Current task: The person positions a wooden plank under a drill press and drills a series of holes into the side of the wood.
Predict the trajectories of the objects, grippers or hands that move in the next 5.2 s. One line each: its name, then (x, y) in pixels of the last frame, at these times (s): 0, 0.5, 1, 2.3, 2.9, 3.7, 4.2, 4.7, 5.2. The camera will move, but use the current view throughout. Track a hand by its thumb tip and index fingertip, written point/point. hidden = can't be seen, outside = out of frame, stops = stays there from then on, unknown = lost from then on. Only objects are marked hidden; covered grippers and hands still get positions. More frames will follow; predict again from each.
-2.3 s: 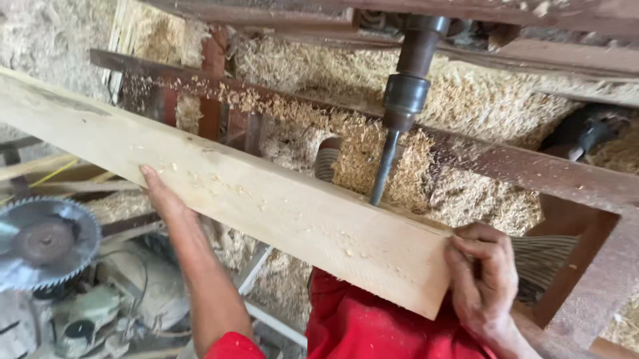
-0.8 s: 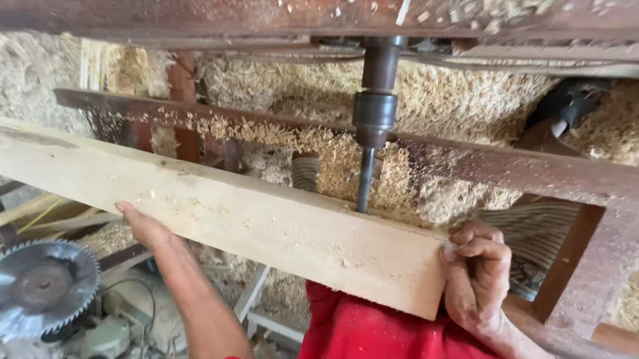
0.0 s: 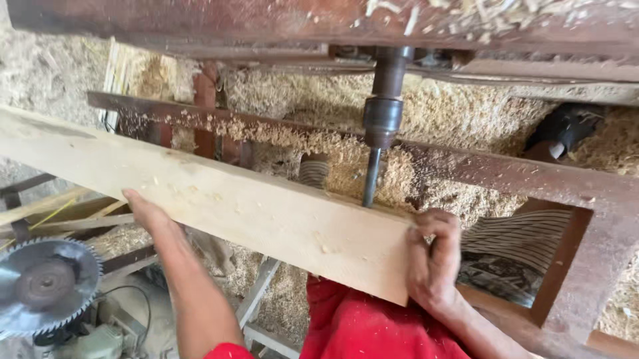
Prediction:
long pale wooden plank: (205, 196) (239, 193) (218, 181) (242, 201) (204, 159) (258, 215) (256, 188) (257, 157) (221, 171)
left hand: (125, 191)/(142, 170) (142, 193)/(158, 177) (110, 174)/(132, 162) (134, 203)/(150, 192) (93, 139)/(111, 131) (136, 210)/(154, 192) (128, 170)/(154, 154) unknown
right hand: (415, 228)/(421, 229) (460, 222)/(469, 225) (420, 208)/(419, 207) (441, 227)/(452, 217) (384, 192)/(393, 188) (460, 226)/(475, 223) (416, 191)/(414, 181) (411, 199)/(409, 190) (439, 206)/(446, 205)

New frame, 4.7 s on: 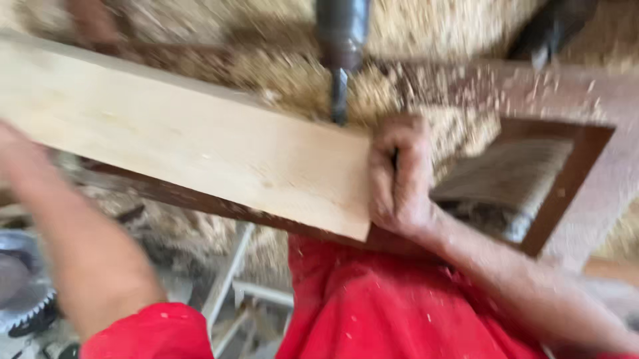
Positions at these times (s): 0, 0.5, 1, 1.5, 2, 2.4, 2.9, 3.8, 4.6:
long pale wooden plank: (165, 132) (136, 154) (183, 186) (182, 163) (131, 141) (125, 148) (162, 158) (122, 134) (156, 154)
right hand: (386, 157)/(382, 147) (421, 160)/(431, 160) (463, 156)/(481, 166) (430, 180)/(452, 175) (355, 164)/(372, 141) (351, 158)/(377, 124) (425, 172)/(459, 149) (356, 146)/(372, 121) (382, 146)/(401, 138)

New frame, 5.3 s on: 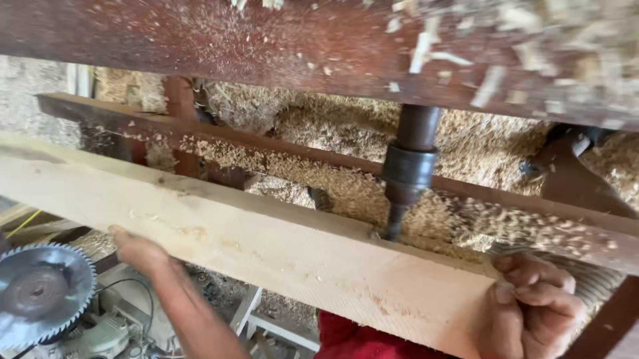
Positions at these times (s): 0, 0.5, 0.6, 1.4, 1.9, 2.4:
long pale wooden plank: (228, 236) (193, 216) (209, 223) (205, 225) (175, 226) (158, 239)
left hand: (108, 228)/(127, 206) (81, 206)/(101, 184) (88, 209)/(109, 184) (85, 212)/(100, 187) (80, 185)/(104, 174) (81, 204)/(106, 188)
right hand: (493, 282)/(516, 297) (418, 263)/(426, 267) (443, 266)/(455, 273) (428, 263)/(435, 267) (416, 265)/(426, 269) (417, 268)/(428, 269)

